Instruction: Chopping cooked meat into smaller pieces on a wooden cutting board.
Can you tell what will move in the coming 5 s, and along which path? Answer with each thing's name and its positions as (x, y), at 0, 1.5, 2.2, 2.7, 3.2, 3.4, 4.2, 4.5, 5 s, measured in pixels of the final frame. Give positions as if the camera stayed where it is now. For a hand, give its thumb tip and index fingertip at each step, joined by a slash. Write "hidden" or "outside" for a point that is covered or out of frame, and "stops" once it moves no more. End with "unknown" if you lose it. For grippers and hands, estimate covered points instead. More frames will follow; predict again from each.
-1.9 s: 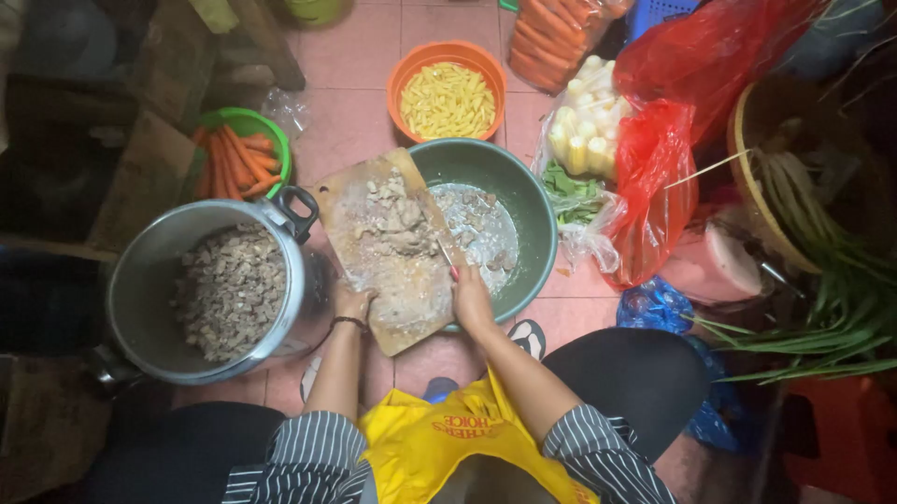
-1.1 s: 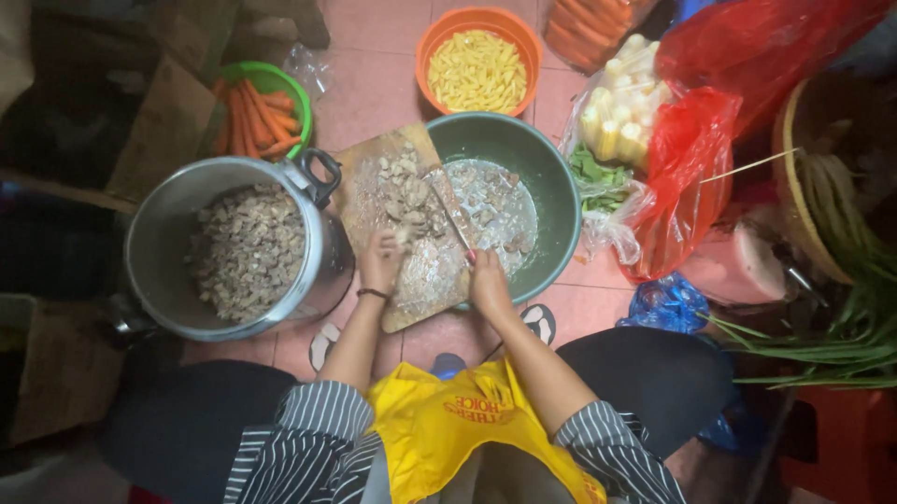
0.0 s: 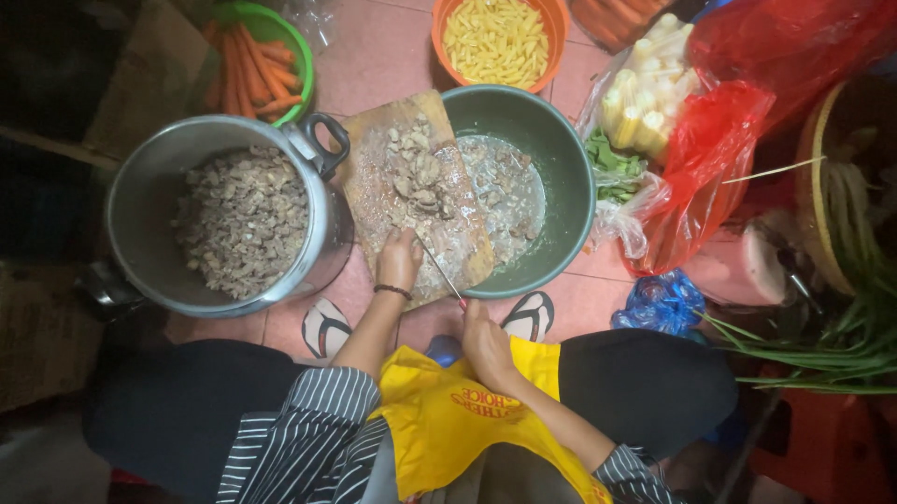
red-handled kitchen knife: (444, 277) (433, 290) (441, 274) (439, 277) (443, 280) (462, 273) (495, 280) (487, 269) (466, 266)
portion of cooked meat: (413, 244) (414, 253) (408, 246) (406, 247) (405, 246) (420, 238) (277, 214) hidden hidden
left hand: (418, 247)/(412, 233) (391, 219)/(393, 203) (406, 242)/(402, 239) (404, 238)/(402, 241) (401, 239)/(396, 238) (418, 247)/(421, 223) (327, 209)/(313, 192) (437, 245)/(424, 232) (434, 244)/(436, 229)
right hand: (471, 315)/(473, 313) (460, 315)/(468, 311) (463, 302)/(473, 302) (459, 305)/(467, 305) (464, 314)/(469, 311) (484, 307)/(491, 302) (515, 312)/(524, 307) (506, 307)/(520, 299) (504, 321)/(485, 278)

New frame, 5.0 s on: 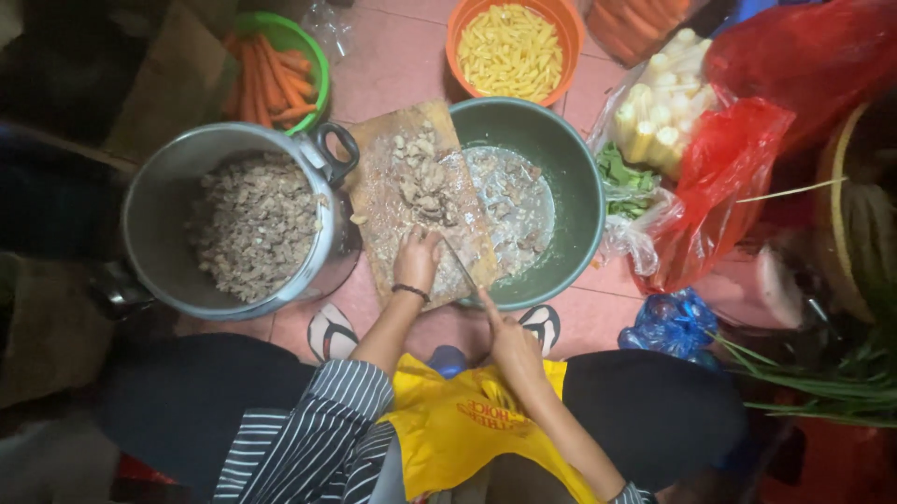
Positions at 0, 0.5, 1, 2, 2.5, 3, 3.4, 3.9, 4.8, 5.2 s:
red-handled kitchen knife: (467, 274) (466, 272) (458, 272) (499, 253) (492, 257) (479, 240) (485, 238) (483, 245) (484, 269) (463, 272)
portion of cooked meat: (432, 238) (429, 237) (430, 239) (453, 244) (335, 213) hidden hidden hidden hidden hidden
portion of cooked meat: hidden hidden hidden hidden hidden hidden hidden hidden (406, 184) (423, 256)
left hand: (437, 251)/(438, 237) (436, 246)/(431, 240) (431, 246)/(426, 237) (457, 254)/(464, 242) (362, 209)/(358, 201) (395, 284)/(392, 286) (419, 238)/(420, 242) (377, 271)/(384, 275) (408, 197)/(404, 184) (433, 256)/(429, 245)
right hand: (503, 331)/(486, 287) (495, 326)/(485, 286) (482, 317)/(470, 280) (511, 298)/(515, 265) (506, 299)/(507, 267) (490, 291)/(495, 255) (498, 287)/(504, 253) (496, 291)/(501, 256) (494, 307)/(496, 271) (483, 316)/(479, 282)

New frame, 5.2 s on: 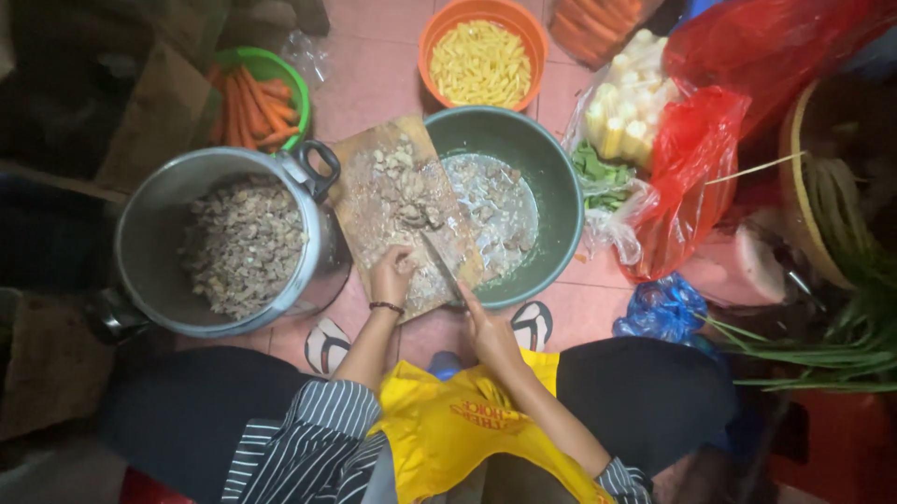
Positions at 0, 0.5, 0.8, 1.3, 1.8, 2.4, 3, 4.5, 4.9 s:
red-handled kitchen knife: (447, 274) (439, 285) (434, 278) (440, 285) (450, 281) (437, 271) (447, 288) (438, 280) (425, 268)
right hand: (470, 317)/(464, 283) (472, 333)/(457, 297) (467, 319)/(448, 283) (478, 332)/(456, 295) (478, 345)/(468, 293) (461, 321)/(449, 279) (467, 321)/(459, 290) (465, 326)/(453, 293) (447, 306)/(435, 274)

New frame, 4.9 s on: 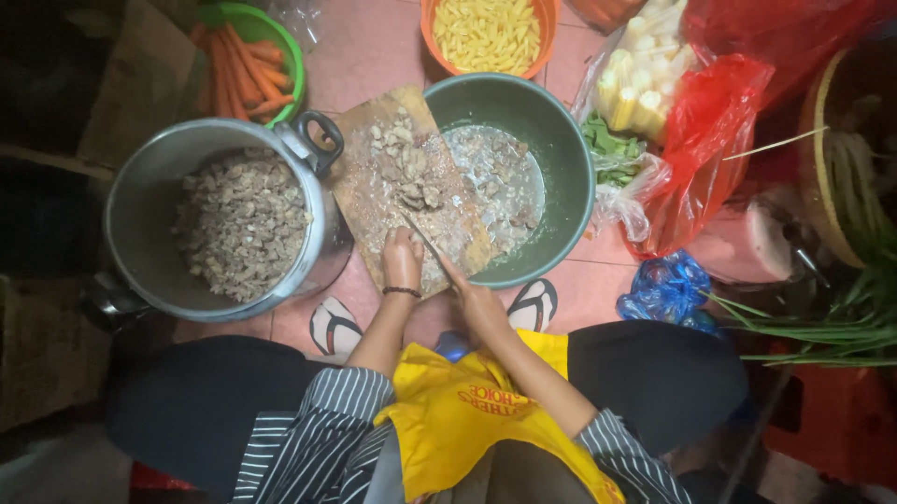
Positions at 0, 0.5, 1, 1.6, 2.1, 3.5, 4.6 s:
red-handled kitchen knife: (435, 249) (488, 249) (481, 250) (481, 256) (478, 256) (463, 256) (452, 246)
portion of cooked meat: (415, 239) (431, 226) (394, 217) hidden hidden hidden hidden
handful of chopped meat: hidden hidden hidden (386, 172) (208, 187) hidden hidden
left hand: (415, 241)/(412, 231) (441, 240)/(443, 223) (405, 220)/(402, 208) (392, 186)/(394, 172) (274, 184)/(262, 168) (441, 244)/(439, 227) (438, 237)/(432, 225)
right hand: (457, 289)/(445, 255) (507, 294)/(504, 261) (505, 301)/(499, 266) (507, 310)/(500, 271) (499, 304)/(496, 268) (490, 310)/(480, 271) (473, 292)/(465, 253)

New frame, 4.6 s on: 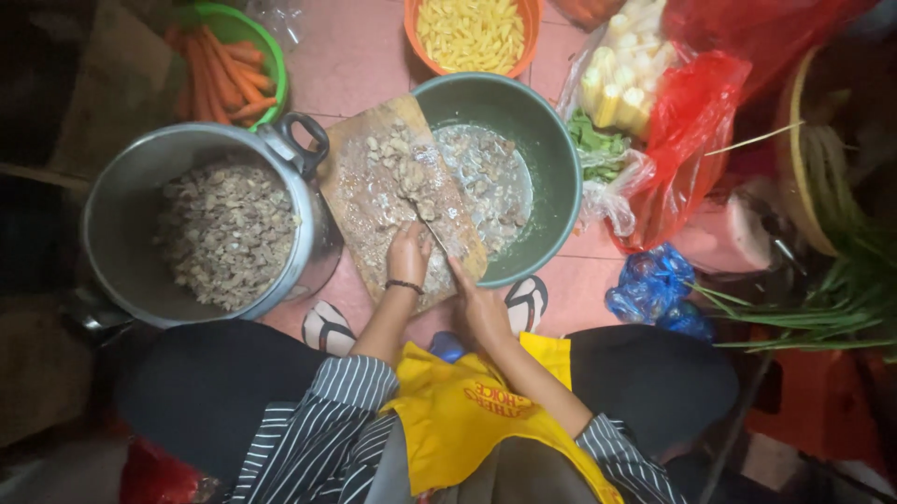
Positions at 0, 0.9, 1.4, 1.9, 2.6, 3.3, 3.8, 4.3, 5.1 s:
red-handled kitchen knife: (442, 248) (454, 268) (469, 270) (458, 273) (449, 276) (447, 270) (447, 268) (464, 282) (445, 268)
portion of cooked meat: (422, 232) (408, 223) (427, 234) (406, 236) (419, 252) (420, 247) (423, 247) (422, 247) (412, 245)
left hand: (426, 238)/(420, 226) (416, 232)/(411, 219) (433, 246)/(435, 242) (396, 241)/(402, 228) (426, 256)/(419, 249) (426, 255)/(423, 247) (426, 256)/(422, 248) (430, 260)/(427, 249) (423, 255)/(416, 241)
right hand: (465, 292)/(454, 254) (488, 331)/(472, 283) (492, 325)/(488, 286) (479, 339)/(476, 287) (480, 339)/(470, 296) (475, 328)/(467, 285) (470, 320)/(465, 284) (492, 339)/(481, 297) (474, 319)/(466, 285)

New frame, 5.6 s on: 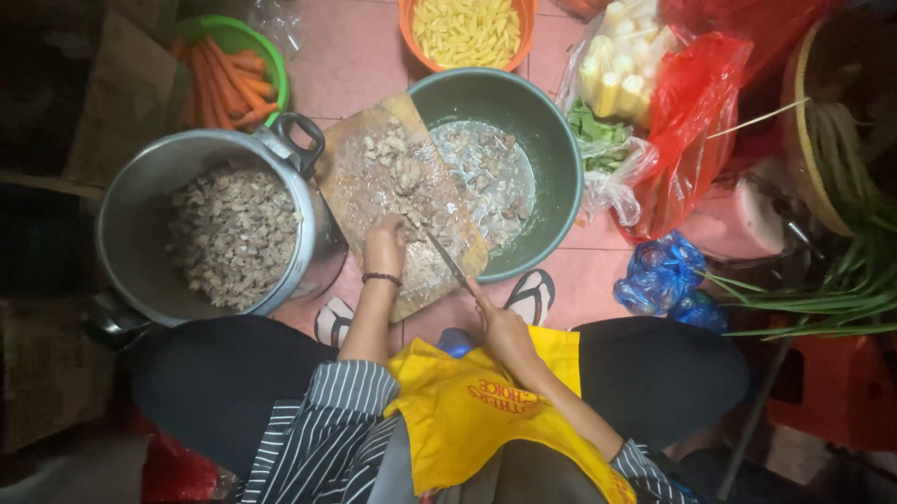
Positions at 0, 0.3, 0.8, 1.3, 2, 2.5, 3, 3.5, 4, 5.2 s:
red-handled kitchen knife: (448, 260) (440, 261) (431, 251) (427, 259) (456, 240) (493, 235) (490, 235) (478, 250) (467, 252) (435, 241)
portion of cooked meat: (402, 230) (414, 241) (405, 245) (406, 241) (410, 222) (429, 216) (231, 187) hidden hidden hidden
portion of cooked meat: hidden hidden hidden hidden hidden hidden (408, 174) (431, 188) (416, 241) (419, 239)
left hand: (402, 232)/(401, 226) (417, 244)/(415, 241) (415, 247)/(410, 244) (409, 246)/(406, 242) (422, 239)/(416, 222) (432, 230)/(437, 211) (250, 175)/(231, 178) (431, 199)/(444, 183) (421, 239)/(412, 221) (425, 242)/(419, 228)
right hand: (479, 312)/(471, 278) (478, 324)/(465, 280) (460, 293)/(450, 258) (452, 299)/(443, 262) (478, 287)/(474, 253) (513, 291)/(515, 256) (507, 288)/(512, 253) (505, 298)/(513, 286) (490, 295)/(498, 288) (463, 280)/(464, 268)

